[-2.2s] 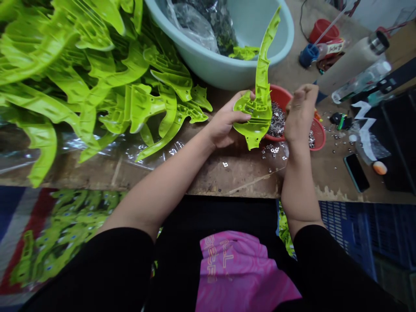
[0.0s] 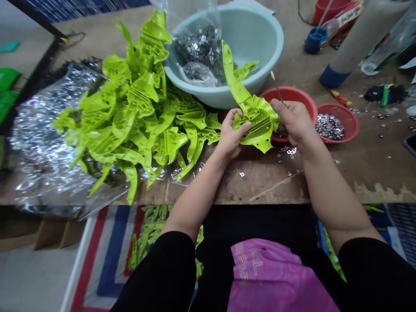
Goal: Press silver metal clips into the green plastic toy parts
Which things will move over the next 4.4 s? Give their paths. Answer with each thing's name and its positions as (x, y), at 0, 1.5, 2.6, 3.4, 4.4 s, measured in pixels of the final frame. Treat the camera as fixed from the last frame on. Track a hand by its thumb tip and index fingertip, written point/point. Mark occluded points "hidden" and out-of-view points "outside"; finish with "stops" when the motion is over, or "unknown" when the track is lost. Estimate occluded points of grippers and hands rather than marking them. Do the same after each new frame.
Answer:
green plastic toy part: hidden hidden (244, 81) (248, 107) (256, 136)
small blue-handled screwdriver: (280, 94) hidden (301, 81) (303, 113) (282, 132)
left hand: (255, 121)/(240, 118) (180, 148)/(173, 140) (247, 120)/(241, 76) (243, 125)/(245, 98) (246, 136)/(263, 117)
right hand: (276, 95)/(273, 115) (388, 238)/(389, 253) (271, 92)/(283, 98) (281, 113)/(298, 101) (261, 121)/(278, 124)

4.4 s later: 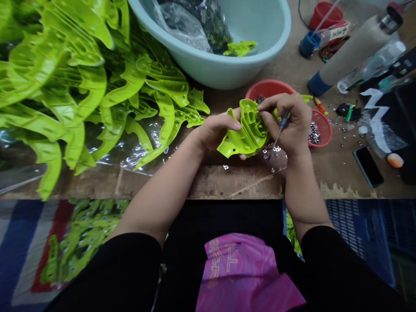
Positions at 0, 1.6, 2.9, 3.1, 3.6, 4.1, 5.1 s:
green plastic toy part: (250, 128) (242, 89) (256, 108) (257, 112) (257, 127) (253, 135) (250, 141)
small blue-handled screwdriver: (281, 128) (275, 133) (334, 115) (331, 116) (343, 114) (301, 131) (274, 143)
small silver metal clip: hidden hidden hidden hidden (316, 102) (270, 112) hidden
left hand: (242, 126)/(260, 108) (253, 119)/(242, 101) (246, 115)/(255, 97) (247, 117)/(256, 101) (243, 120)/(262, 112) (244, 130)/(266, 121) (246, 134)/(266, 129)
right hand: (263, 111)/(278, 119) (253, 105)/(264, 114) (314, 116)/(333, 109) (311, 116)/(329, 110) (317, 100)/(338, 103) (274, 111)/(289, 110) (257, 125)/(266, 132)

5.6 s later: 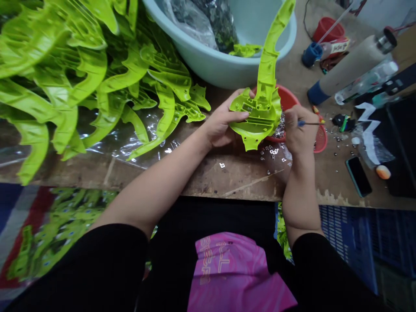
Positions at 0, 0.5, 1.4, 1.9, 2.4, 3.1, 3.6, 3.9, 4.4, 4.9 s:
small blue-handled screwdriver: (307, 123) (279, 122) (265, 119) (267, 120) (269, 117) (267, 117) (267, 118) (266, 119) (264, 122) (275, 102)
left hand: (252, 116)/(253, 99) (252, 117)/(249, 96) (252, 112)/(251, 97) (257, 119)/(255, 98) (259, 110)/(253, 99) (260, 110)/(255, 100) (258, 113)/(254, 104) (256, 113)/(251, 101) (257, 117)/(251, 103) (256, 116)/(240, 105)
right hand: (285, 107)/(291, 129) (259, 119)/(281, 124) (264, 116)/(280, 135) (264, 118)/(284, 135) (261, 113)/(281, 129) (262, 114)/(282, 127) (259, 116)/(281, 126) (261, 118)/(277, 127) (257, 120)/(276, 115) (286, 102)/(279, 127)

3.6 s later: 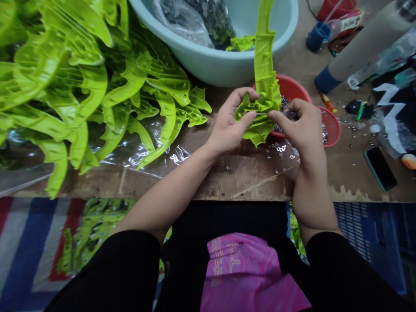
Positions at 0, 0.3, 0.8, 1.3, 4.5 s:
small blue-handled screwdriver: (270, 114) (270, 116) (268, 119) (279, 97) (314, 244)
left hand: (260, 111)/(256, 101) (258, 111)/(253, 98) (260, 116)/(253, 100) (258, 115)/(241, 103) (250, 242)/(261, 249)
right hand: (262, 113)/(286, 121) (264, 115)/(282, 123) (260, 118)/(280, 110) (290, 96)/(284, 124) (304, 243)/(297, 220)

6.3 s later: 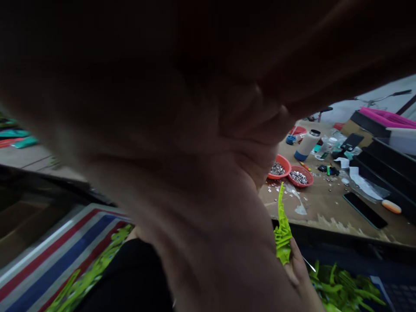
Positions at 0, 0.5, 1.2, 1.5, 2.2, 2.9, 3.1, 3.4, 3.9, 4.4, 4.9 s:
green plastic toy part: hidden (296, 212) (257, 158) (258, 158) (255, 157) (255, 158) (255, 161) (256, 162) (257, 161) (259, 161) hidden
small blue-handled screwdriver: hidden (317, 243) (271, 175) (284, 164) (279, 167) (282, 162) (277, 163) (270, 165) (265, 170) (272, 164) (274, 166)

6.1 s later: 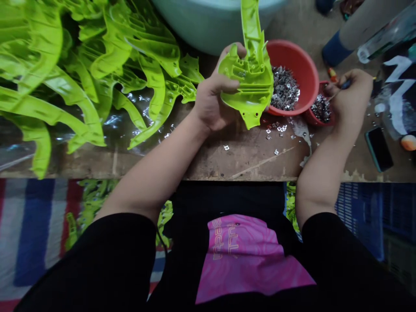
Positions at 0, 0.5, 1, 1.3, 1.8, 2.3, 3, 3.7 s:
green plastic toy part: (251, 74) (252, 80) (257, 90) (260, 94) (265, 114) (263, 111) (260, 108) (251, 83)
small blue-handled screwdriver: (341, 88) (342, 86) (334, 93) (323, 101) (293, 121) (310, 114) (320, 104) (346, 87)
left hand: (238, 84)/(245, 41) (240, 83)/(256, 47) (244, 86)/(260, 72) (252, 102)/(261, 79) (263, 100)/(270, 97) unknown
right hand: (326, 96)/(336, 88) (336, 98)/(347, 82) unknown

